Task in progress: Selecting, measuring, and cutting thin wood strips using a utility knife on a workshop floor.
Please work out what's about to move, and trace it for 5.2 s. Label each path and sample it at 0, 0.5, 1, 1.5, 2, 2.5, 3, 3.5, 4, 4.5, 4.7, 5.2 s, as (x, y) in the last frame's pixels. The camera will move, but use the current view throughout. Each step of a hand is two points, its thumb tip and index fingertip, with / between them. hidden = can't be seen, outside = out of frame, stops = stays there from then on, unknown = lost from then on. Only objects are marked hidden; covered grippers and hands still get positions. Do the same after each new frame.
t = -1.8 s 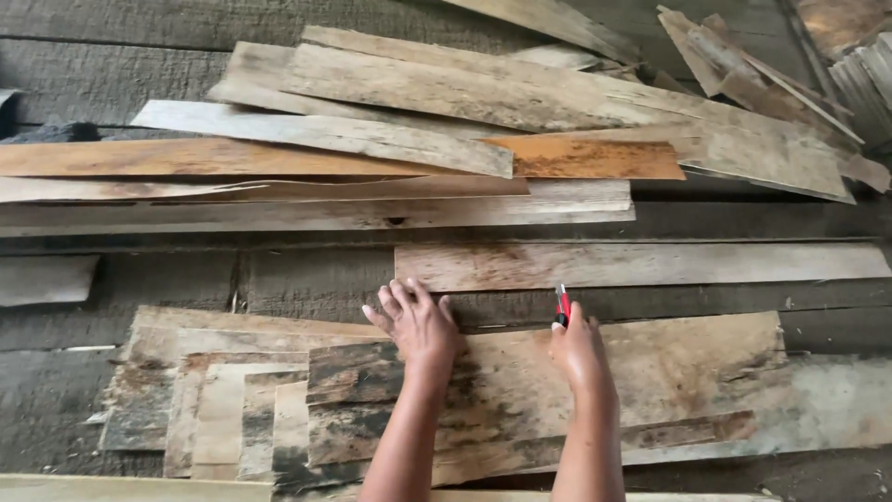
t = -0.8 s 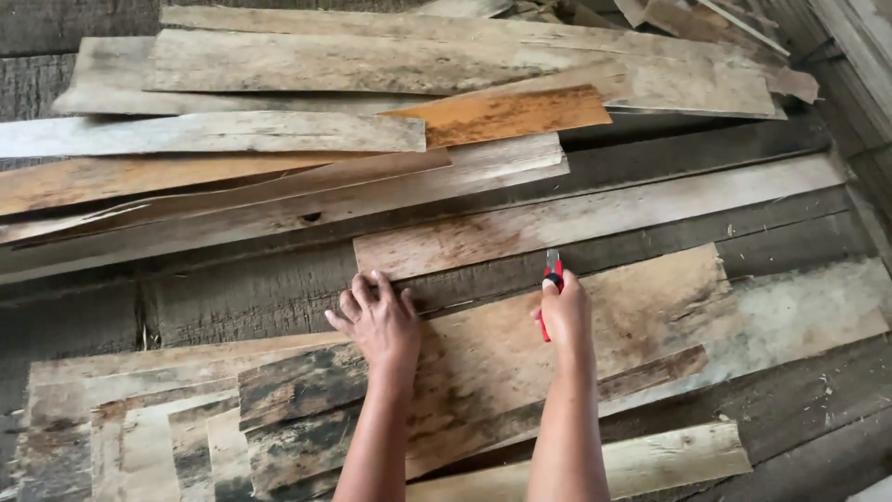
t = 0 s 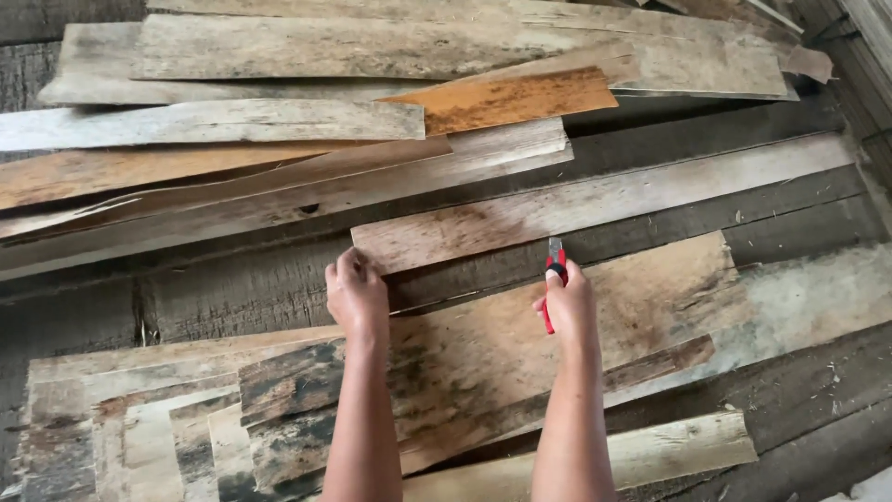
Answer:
red utility knife: (555, 272) (561, 272) (569, 269) (566, 268) (565, 264) (556, 258) (530, 250) (473, 410) (449, 481) (480, 500) outside outside
long yellowish wood strip: (425, 489) (425, 489) (425, 489) (425, 489) (425, 489) (425, 489) (425, 489) (425, 489) (425, 489) outside outside outside
left hand: (372, 267)/(358, 255) (386, 278)/(358, 255) (388, 284)/(368, 255) (389, 289)/(366, 259) (395, 286)/(369, 258) (413, 277)/(367, 255) (410, 278)/(361, 254) (447, 454)/(450, 454) outside outside outside outside
right hand: (553, 276)/(564, 265) (561, 279)/(573, 267) (566, 273)/(578, 263) (563, 273)/(575, 262) (560, 270)/(571, 259) (555, 270)/(566, 246) (523, 259)/(533, 237) (478, 429)/(471, 407) outside/(456, 463) outside/(484, 501) outside/(485, 497) outside

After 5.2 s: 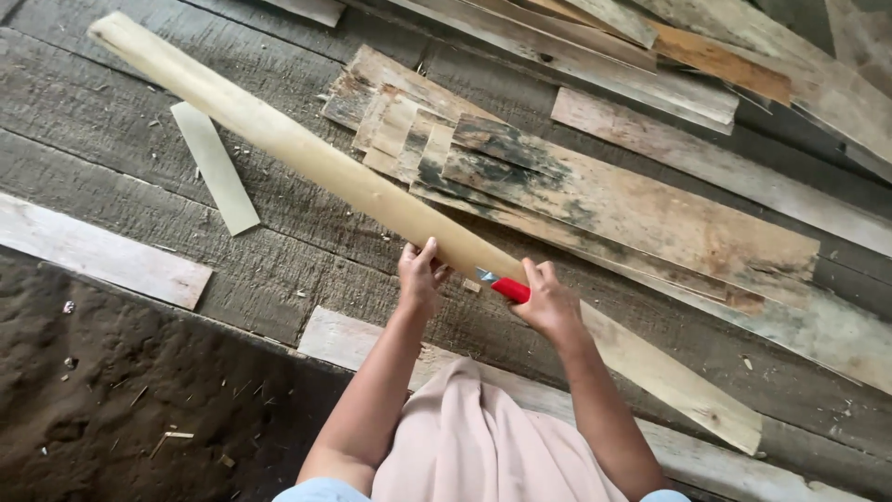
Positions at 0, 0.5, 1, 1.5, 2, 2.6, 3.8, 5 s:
red utility knife: (509, 287) (505, 263) (403, 208) (406, 180) (400, 195) (488, 218) (485, 262) (507, 259)
long yellowish wood strip: (439, 237) (436, 216) (419, 175) (399, 152) (324, 160) (340, 183) (425, 211) (421, 212)
left hand: (433, 239)/(429, 240) (433, 235)/(427, 222) (346, 209)/(348, 202) (348, 185)/(354, 180) (323, 161)/(331, 174) (311, 175)/(315, 185) (419, 238)/(413, 204) (421, 233)/(431, 210)
right hand: (508, 307)/(524, 259) (507, 285)/(520, 238) (403, 221)/(411, 208) (415, 182)/(419, 168) (408, 208)/(408, 185) (495, 234)/(492, 215) (505, 280)/(506, 240) (522, 276)/(531, 250)

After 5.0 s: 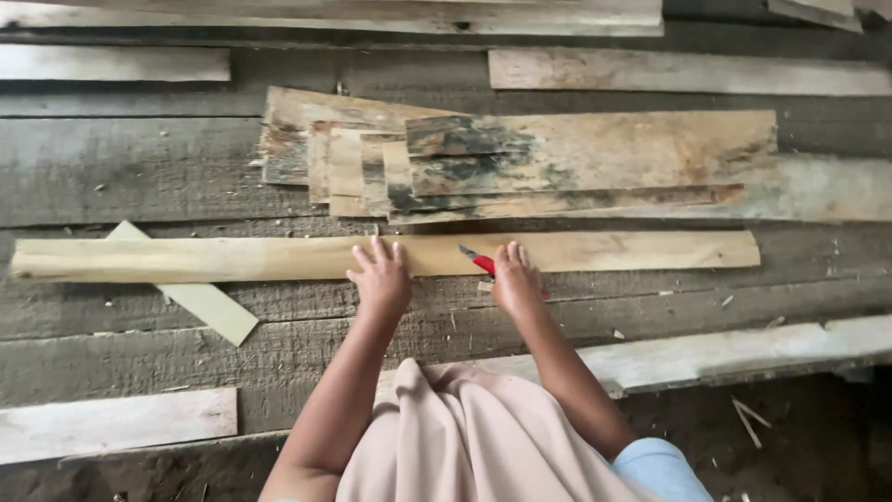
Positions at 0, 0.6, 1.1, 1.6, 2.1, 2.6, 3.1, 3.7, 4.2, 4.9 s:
red utility knife: (484, 262) (475, 263) (478, 261) (491, 227) (522, 135) (527, 122) (536, 152) (450, 274) (432, 285) (468, 293)
pale pinkish wood strip: (697, 74) (697, 74) (697, 74) (697, 74) (697, 74) (670, 90) (595, 108) (573, 149) stops
long yellowish wood strip: (390, 257) (377, 254) (359, 250) (349, 257) (361, 259) (361, 259) (361, 259) (357, 274) (311, 268) (290, 285)
left hand: (396, 275)/(396, 246) (389, 267)/(392, 244) (390, 263)/(392, 242) (404, 259)/(390, 240) (472, 129)/(467, 118) (461, 84)/(440, 82) (369, 102)/(377, 129) (429, 304)/(427, 317) (314, 269)/(312, 271) (242, 296)/(230, 305)
right hand: (504, 275)/(503, 246) (495, 272)/(498, 245) (498, 268)/(499, 240) (497, 243)/(482, 220) (504, 125)/(508, 118) (519, 104)/(530, 108) (512, 135)/(518, 144) (465, 294)/(459, 249) (459, 295)/(438, 258) (492, 303)/(467, 261)

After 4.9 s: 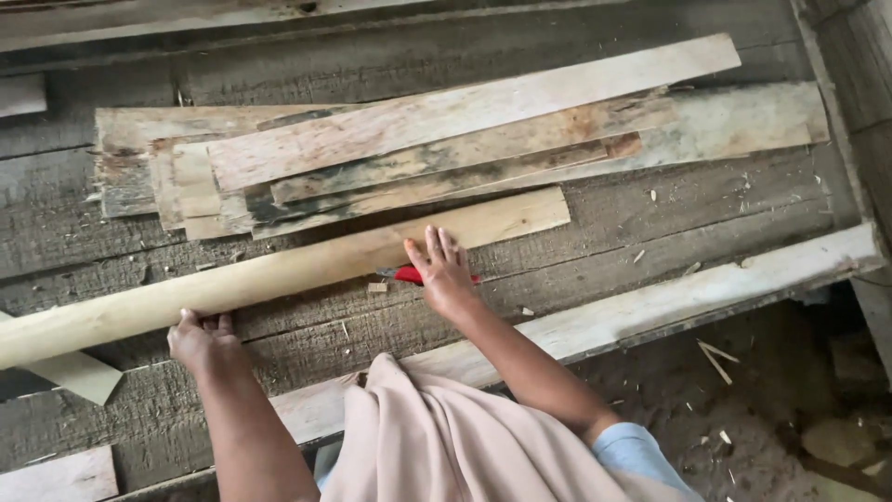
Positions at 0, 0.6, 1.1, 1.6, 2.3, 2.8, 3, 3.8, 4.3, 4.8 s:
red utility knife: (413, 275) (469, 172) (498, 132) (471, 88) (382, 109) (423, 94) (431, 83) (446, 69) (466, 78) (469, 72)
long yellowish wood strip: (223, 289) (303, 160) (392, 83) (416, 67) (394, 62) (420, 42) (434, 54) (463, 35) (475, 38) (467, 24)
left hand: (177, 307)/(168, 318) (376, 166)/(371, 166) (328, 97)/(346, 117) (398, 85)/(411, 110) (275, 91)/(254, 105) (302, 97)/(281, 72) (342, 124)/(323, 72) (359, 102)/(343, 53) (377, 98)/(356, 62) (382, 87)/(362, 53)
right hand: (440, 281)/(407, 241) (445, 153)/(458, 158) (488, 104)/(491, 109) (446, 88)/(458, 80) (385, 114)/(384, 120) (421, 102)/(423, 102) (423, 88)/(430, 90) (418, 76)/(438, 88) (452, 92)/(471, 78) (458, 88)/(475, 70)

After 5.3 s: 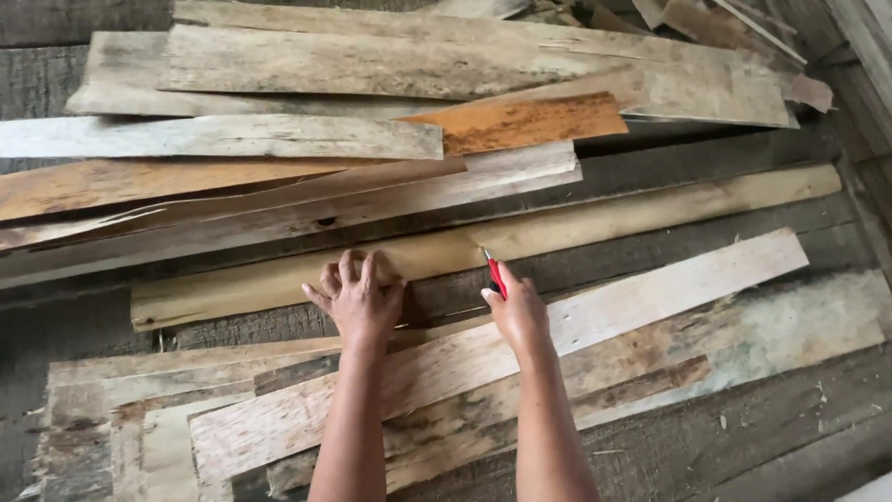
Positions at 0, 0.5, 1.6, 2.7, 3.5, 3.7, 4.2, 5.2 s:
red utility knife: (496, 276) (494, 277) (525, 288) (462, 282) (491, 310) (461, 370) (417, 395) outside
pale pinkish wood strip: (502, 342) (502, 342) (502, 342) (502, 342) (502, 342) (502, 342) (541, 398) outside
left hand: (397, 288)/(375, 256) (399, 286)/(378, 257) (403, 292)/(390, 260) (399, 288)/(385, 254) (359, 321)/(341, 294) (403, 437)/(406, 426) outside outside
right hand: (484, 294)/(500, 268) (477, 287)/(493, 271) (513, 288)/(526, 280) (451, 295)/(467, 277) (467, 328)/(484, 321) (449, 384)/(456, 371) (433, 418)/(416, 369) outside

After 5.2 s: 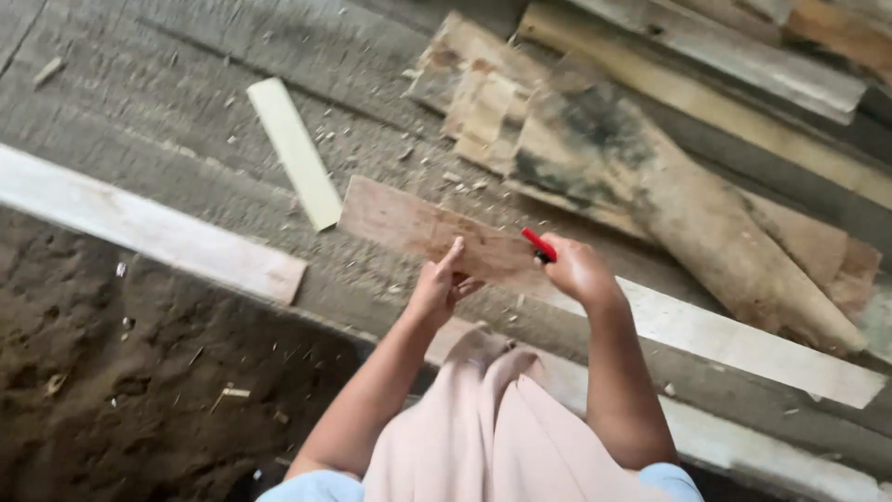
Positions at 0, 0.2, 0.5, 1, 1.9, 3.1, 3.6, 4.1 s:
red utility knife: (539, 245) (538, 237) (572, 214) (658, 246) (590, 221) outside outside outside
pale pinkish wood strip: (606, 297) (605, 295) (581, 263) (611, 296) (584, 259) outside outside outside
left hand: (459, 244)/(458, 251) (451, 246)/(461, 262) (443, 235)/(453, 250) (432, 224)/(441, 238) (389, 208)/(409, 214) outside outside outside
right hand: (548, 269)/(539, 257) (545, 255)/(538, 249) (563, 226)/(570, 220) (647, 230)/(656, 230) (577, 245)/(575, 225) outside outside outside

